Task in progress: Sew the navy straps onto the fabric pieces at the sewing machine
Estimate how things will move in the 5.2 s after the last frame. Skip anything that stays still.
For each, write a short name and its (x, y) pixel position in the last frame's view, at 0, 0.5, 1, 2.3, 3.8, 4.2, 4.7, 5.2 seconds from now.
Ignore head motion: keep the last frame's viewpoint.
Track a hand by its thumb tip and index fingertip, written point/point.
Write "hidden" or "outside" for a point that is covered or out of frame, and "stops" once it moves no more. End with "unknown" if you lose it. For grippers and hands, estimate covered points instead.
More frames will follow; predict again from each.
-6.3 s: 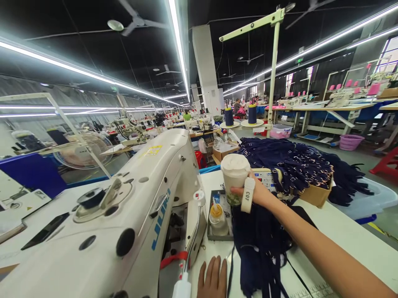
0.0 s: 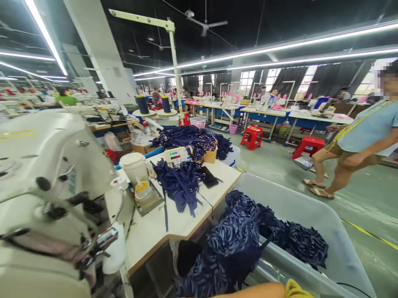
navy patterned fabric piece: (221, 252) outside outside (196, 294) outside outside outside outside

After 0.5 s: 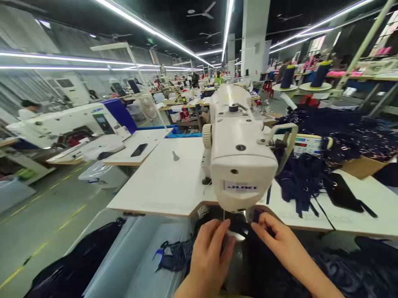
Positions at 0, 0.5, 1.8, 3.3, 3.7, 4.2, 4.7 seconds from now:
navy patterned fabric piece: (255, 261) (259, 260) (265, 260) (252, 254) (259, 266) (260, 257) (260, 259)
left hand: (231, 236)/(232, 222) (236, 244)/(241, 230) (237, 241)/(240, 225) (192, 226)/(197, 224) (234, 253)/(243, 232) (230, 248)/(238, 224) (232, 244)/(238, 222)
right hand: (252, 224)/(262, 233) (253, 220)/(251, 216) (246, 215)/(246, 225) (256, 230)/(254, 235) (244, 218)/(246, 217) (247, 211)/(249, 211) (247, 211)/(246, 211)

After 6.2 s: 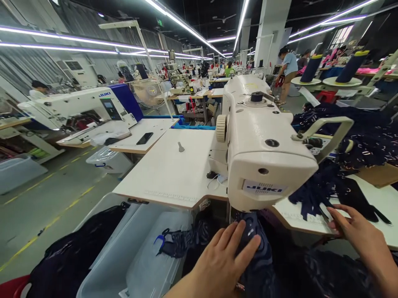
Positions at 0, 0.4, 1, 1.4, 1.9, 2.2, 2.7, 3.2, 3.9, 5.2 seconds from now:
navy patterned fabric piece: (258, 252) (262, 256) (258, 262) (261, 259) (260, 257) (261, 255) (261, 252) (265, 248) (267, 246) (264, 247)
navy strap with metal slider: hidden hidden (282, 209) (277, 212) (272, 211) (273, 210) (262, 215) hidden hidden hidden
left hand: (250, 275)/(251, 235) (254, 239)/(251, 225) (237, 241)/(243, 236) (246, 249)/(253, 241) (243, 248)/(253, 237) (243, 248)/(253, 235) (250, 247)/(256, 232) (254, 244)/(254, 223) (257, 240)/(254, 221) (256, 240)/(252, 222)

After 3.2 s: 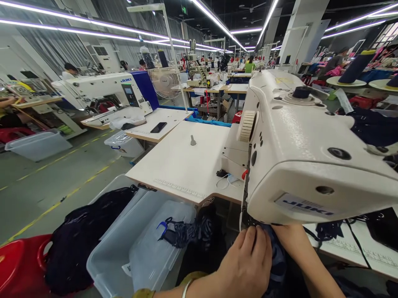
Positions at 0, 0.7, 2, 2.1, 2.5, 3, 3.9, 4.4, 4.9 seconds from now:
navy patterned fabric piece: (278, 263) (281, 261) (276, 261) (277, 261) (278, 262) (280, 258) (239, 244) (256, 267) (271, 291)
navy strap with metal slider: hidden hidden hidden hidden hidden hidden (308, 224) outside (276, 257)
left hand: (266, 257)/(268, 234) (270, 253)/(268, 231) (269, 253)/(267, 232) (271, 252)/(267, 231) (276, 250)/(267, 229) (272, 248)/(264, 229) (187, 226)/(184, 226) (202, 220)/(197, 216) (267, 260)/(271, 251)
right hand: (264, 214)/(259, 213) (262, 212)/(263, 213) (264, 211)/(256, 208) (264, 210)/(257, 206) (264, 208)/(259, 211) (261, 207)/(254, 200) (337, 215)/(328, 221) (389, 271)/(382, 267) (276, 263)/(270, 258)

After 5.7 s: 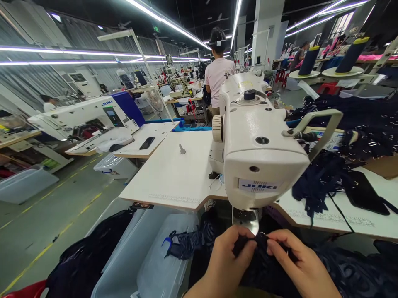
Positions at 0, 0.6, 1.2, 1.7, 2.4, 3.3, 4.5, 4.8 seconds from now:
navy patterned fabric piece: (261, 267) (258, 276) (264, 279) stops
navy strap with metal slider: (264, 240) (257, 253) (267, 251) (273, 244) (287, 251) (270, 231) (290, 263) (281, 243)
left hand: (251, 244)/(253, 243) (249, 249)/(253, 252) (261, 270)/(267, 269) (259, 257)/(251, 253) (262, 253)/(258, 260) (263, 250)/(251, 249) (264, 257)/(254, 262) (260, 252)/(250, 255)
right hand: (268, 244)/(266, 245) (263, 260)/(260, 266) (265, 238)/(264, 246) (265, 242)/(268, 242) (269, 251)/(272, 256) (269, 231)/(262, 234) (267, 258)/(273, 264) (263, 249)/(268, 248)

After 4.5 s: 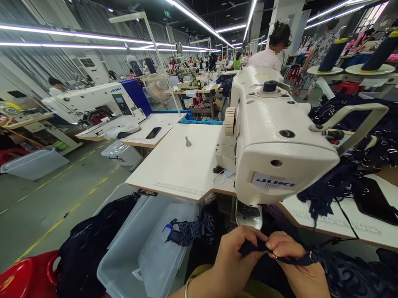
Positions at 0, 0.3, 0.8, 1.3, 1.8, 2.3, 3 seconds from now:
navy patterned fabric piece: (264, 272) (263, 269) (251, 251) (261, 255) (265, 251) (268, 249) (268, 246)
navy strap with metal slider: (294, 259) (285, 240) (266, 218) (263, 211) hidden hidden hidden
left hand: (266, 251)/(256, 255) (262, 246)/(252, 247) (240, 232)/(233, 219) (246, 240)/(258, 232) (252, 232)/(256, 222) (253, 231)/(254, 216) (251, 228)/(254, 212)
right hand: (269, 252)/(276, 258) (266, 243)/(271, 243) (256, 222)/(256, 222) (258, 211)/(259, 205) (259, 202)/(256, 202) (256, 197)/(253, 192) (254, 195)/(255, 199)

